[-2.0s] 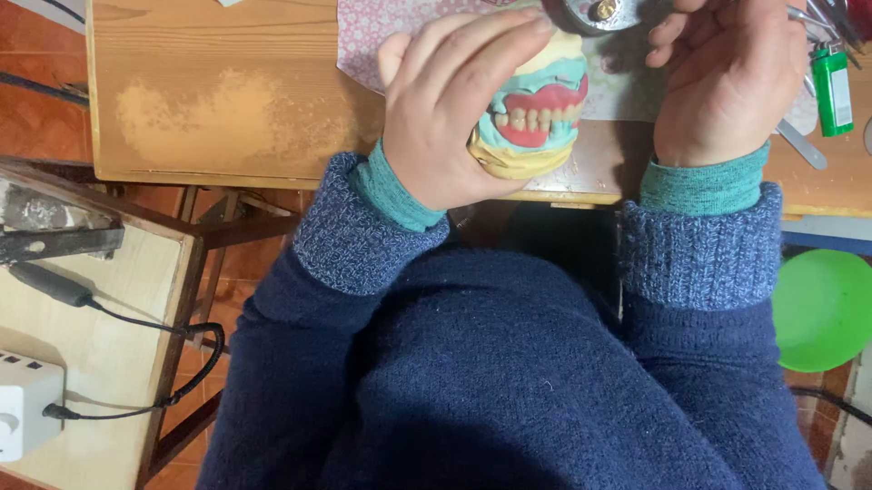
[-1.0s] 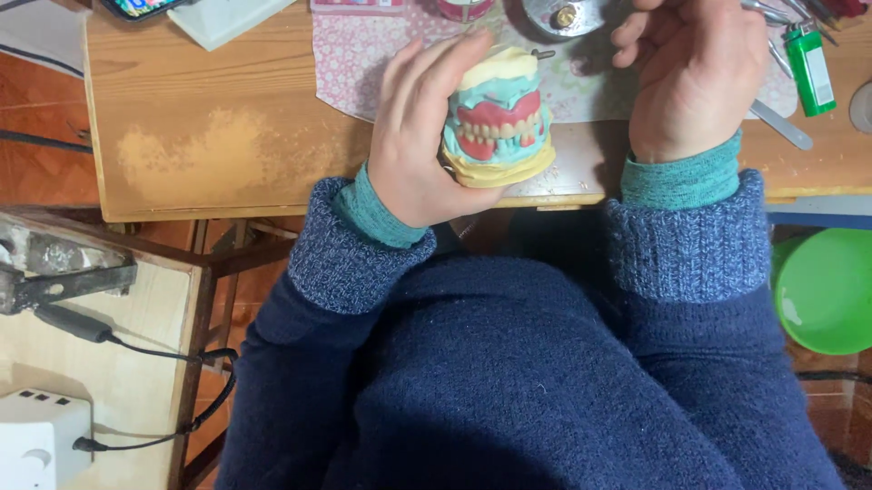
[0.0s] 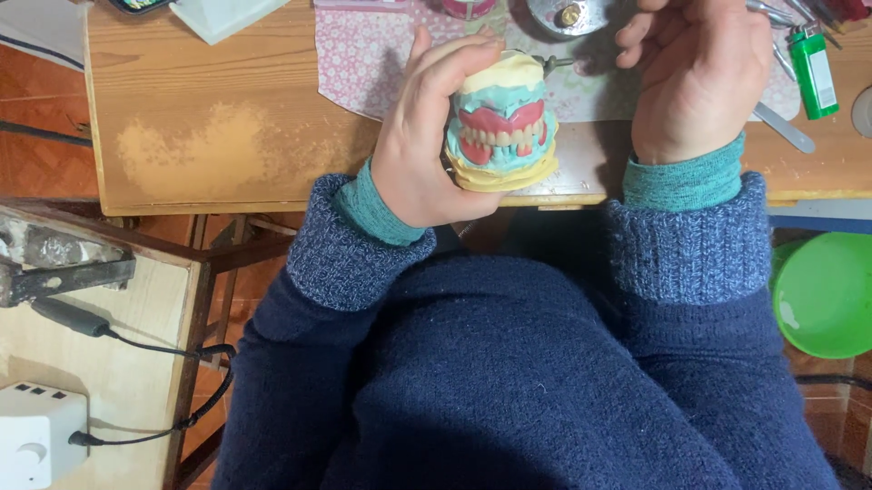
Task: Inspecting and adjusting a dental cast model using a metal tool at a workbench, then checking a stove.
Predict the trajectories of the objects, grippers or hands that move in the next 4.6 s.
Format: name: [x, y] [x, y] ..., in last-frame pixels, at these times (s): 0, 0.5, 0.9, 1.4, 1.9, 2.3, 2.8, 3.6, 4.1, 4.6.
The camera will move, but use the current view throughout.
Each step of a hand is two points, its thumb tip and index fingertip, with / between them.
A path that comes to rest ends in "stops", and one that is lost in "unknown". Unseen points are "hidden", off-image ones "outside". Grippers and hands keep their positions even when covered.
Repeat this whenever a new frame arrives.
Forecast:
dental cast model on articulator: [501, 121] [500, 118] [500, 119] [499, 117] [498, 118] [497, 119] [470, 100] [482, 105] [486, 114] [488, 113]
left hand: [508, 170]/[485, 54] [509, 169]/[479, 61] [509, 170]/[478, 58] [504, 167]/[473, 57] [508, 170]/[475, 59] [504, 170]/[475, 56] [487, 166]/[439, 34] [509, 166]/[436, 38] [517, 160]/[449, 52] [510, 163]/[452, 49]

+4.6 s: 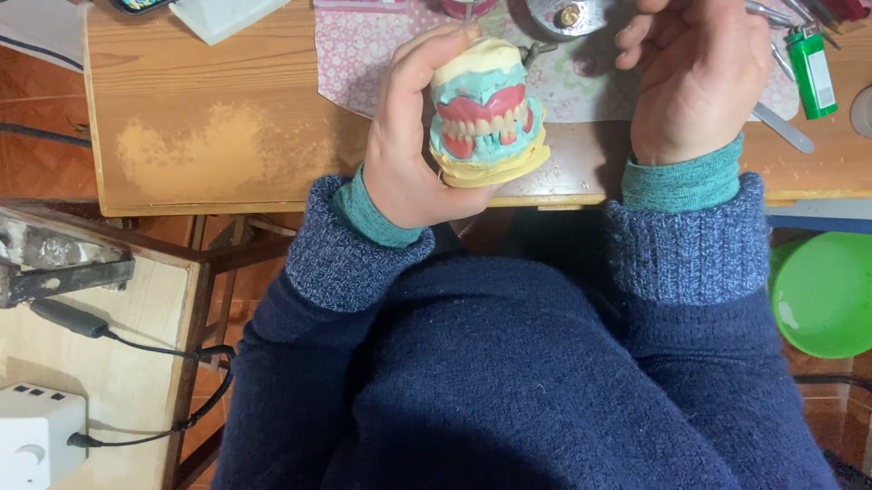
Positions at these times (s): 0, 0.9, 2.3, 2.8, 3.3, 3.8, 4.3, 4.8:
dental cast model on articulator: [486, 113] [491, 116] [493, 123] [503, 151] [503, 152] [501, 137] [497, 122] [495, 122]
metal wax carving tool: [762, 8] [789, 6] [794, 15] [679, 98] [674, 116] [794, 7] [779, 3] [772, 3]
left hand: [509, 163]/[451, 48] [503, 170]/[463, 46] [498, 171]/[467, 63] [508, 208]/[499, 91] [505, 209]/[491, 98] [511, 189]/[490, 61] [506, 168]/[468, 63] [506, 171]/[470, 55]
right hand: outside/[656, 9] outside/[690, 1] outside/[693, 10] [736, 67]/[689, 93] [713, 95]/[696, 90] outside outside outside

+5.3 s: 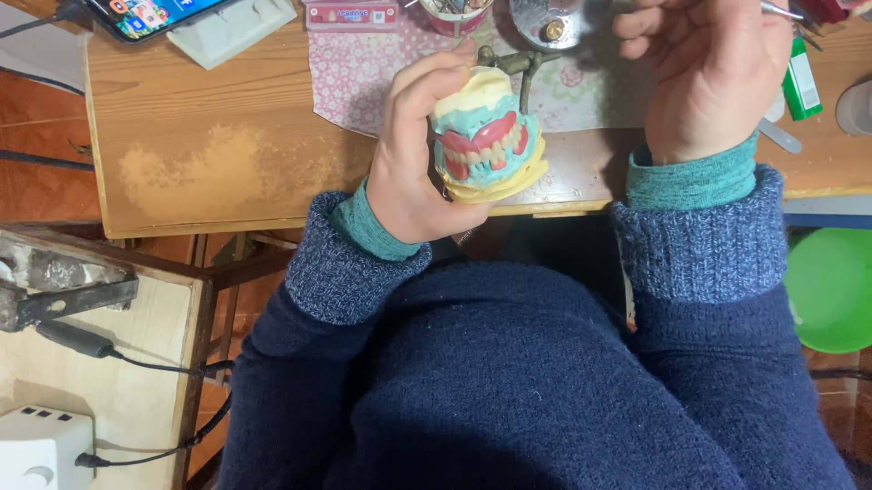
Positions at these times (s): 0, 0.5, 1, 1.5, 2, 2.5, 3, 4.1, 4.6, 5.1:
dental cast model on articulator: [485, 135] [487, 137] [493, 153] [491, 156] [491, 148] [492, 153] [489, 165] [485, 153] [488, 159] [485, 161]
metal wax carving tool: [774, 8] [773, 13] [640, 112] [647, 132] [725, 76] [810, 14] [631, 144] [794, 0] [632, 138] [639, 143]
left hand: [495, 182]/[453, 81] [492, 188]/[461, 89] [499, 204]/[477, 98] [508, 204]/[476, 98] [508, 195]/[470, 90] [500, 200]/[476, 90] [499, 218]/[468, 111] [517, 206]/[457, 108] [506, 211]/[452, 119] [510, 214]/[453, 123]
right hand: outside/[676, 1] [727, 3]/[680, 15] [686, 88]/[656, 112] [668, 124]/[658, 115] outside/[692, 12] [757, 1]/[693, 30] [650, 139]/[629, 140] outside/[681, 14] [664, 127]/[632, 137] [663, 139]/[642, 139]

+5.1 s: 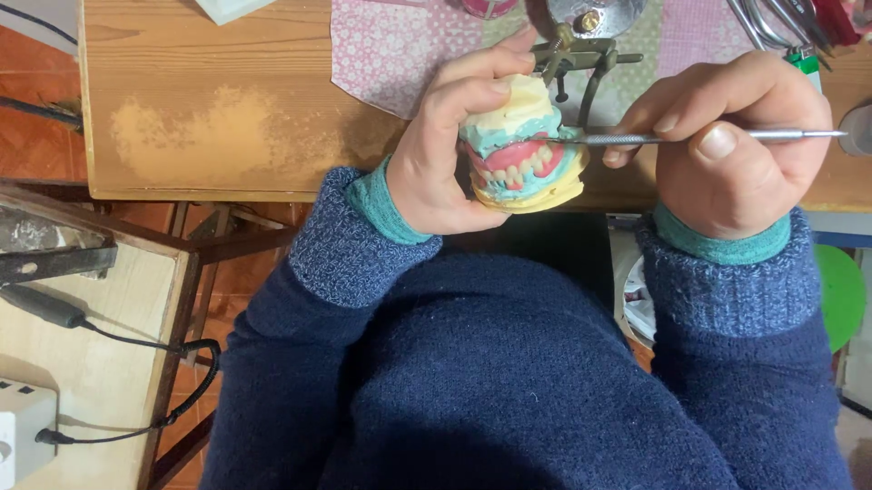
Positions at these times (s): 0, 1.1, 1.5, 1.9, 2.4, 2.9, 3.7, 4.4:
metal wax carving tool: [685, 136] [718, 81] [680, 138] [679, 134] [849, 4] [790, 46] [681, 125] outside
left hand: [535, 202]/[502, 99] [534, 189]/[509, 81] [536, 197]/[513, 91] [534, 197]/[512, 90] [540, 193]/[502, 77] [546, 195]/[501, 80] [534, 201]/[496, 92] [516, 185]/[489, 73]
right hand: [716, 132]/[686, 133] [788, 63]/[714, 83] [703, 140]/[674, 136] [706, 129]/[678, 130] outside/[739, 2] outside/[721, 14] [704, 114]/[670, 123] [851, 7]/[795, 17]

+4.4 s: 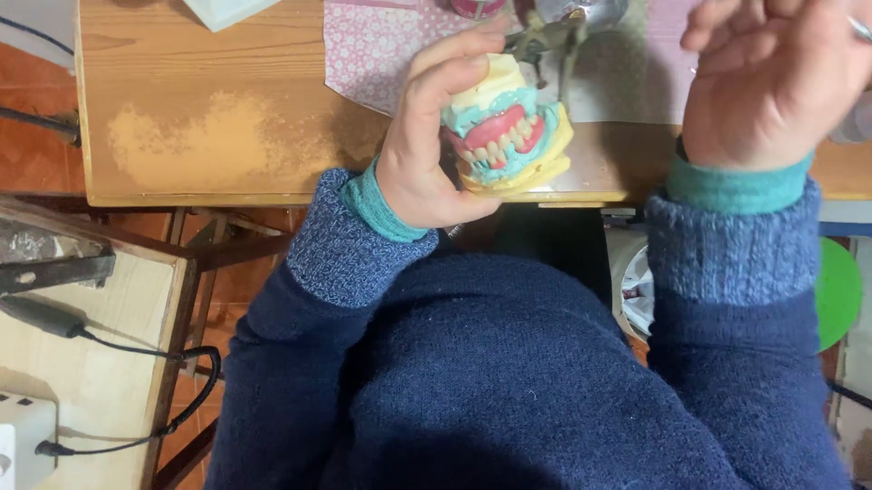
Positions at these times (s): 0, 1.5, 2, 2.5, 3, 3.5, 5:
dental cast model on articulator: [504, 127] [506, 112] [516, 96] [527, 87] [522, 94] stops
metal wax carving tool: [856, 27] [677, 85] [678, 76] [678, 67] [679, 58] [666, 89] [686, 54]
left hand: [509, 179]/[478, 66] [516, 143]/[522, 46] [507, 127]/[527, 35] [511, 119]/[533, 31] [516, 145]/[540, 24] [511, 153]/[532, 25] [503, 151]/[522, 48]
right hand: outside/[772, 6] [689, 81]/[674, 92] outside/[707, 5] outside/[702, 6] [700, 52]/[666, 68] [678, 90]/[663, 94] [736, 39]/[686, 68]

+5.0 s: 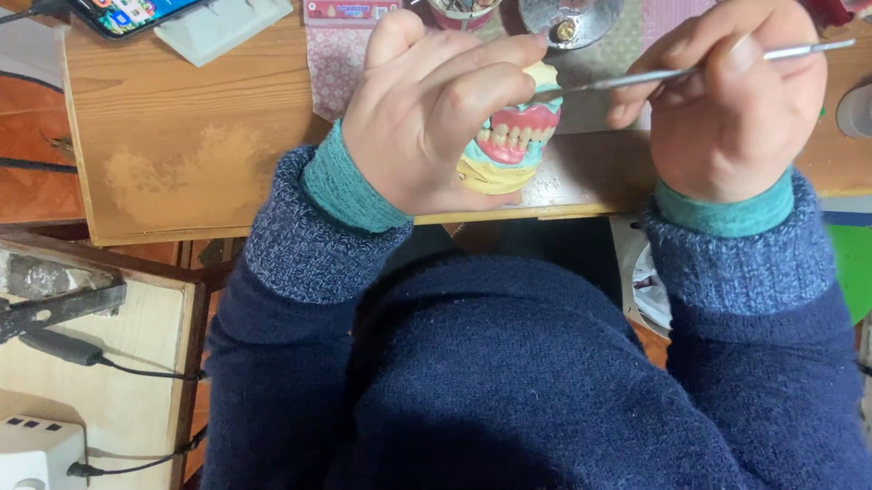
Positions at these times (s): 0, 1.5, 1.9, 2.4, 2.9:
metal wax carving tool: [688, 72] hidden hidden [815, 1] [737, 38]
left hand: [499, 179]/[509, 87] [517, 170]/[503, 78] [516, 183]/[504, 85] [516, 180]/[508, 80] [509, 168]/[499, 96]
right hand: [741, 58]/[688, 85] outside/[759, 9] outside outside [806, 25]/[729, 40]

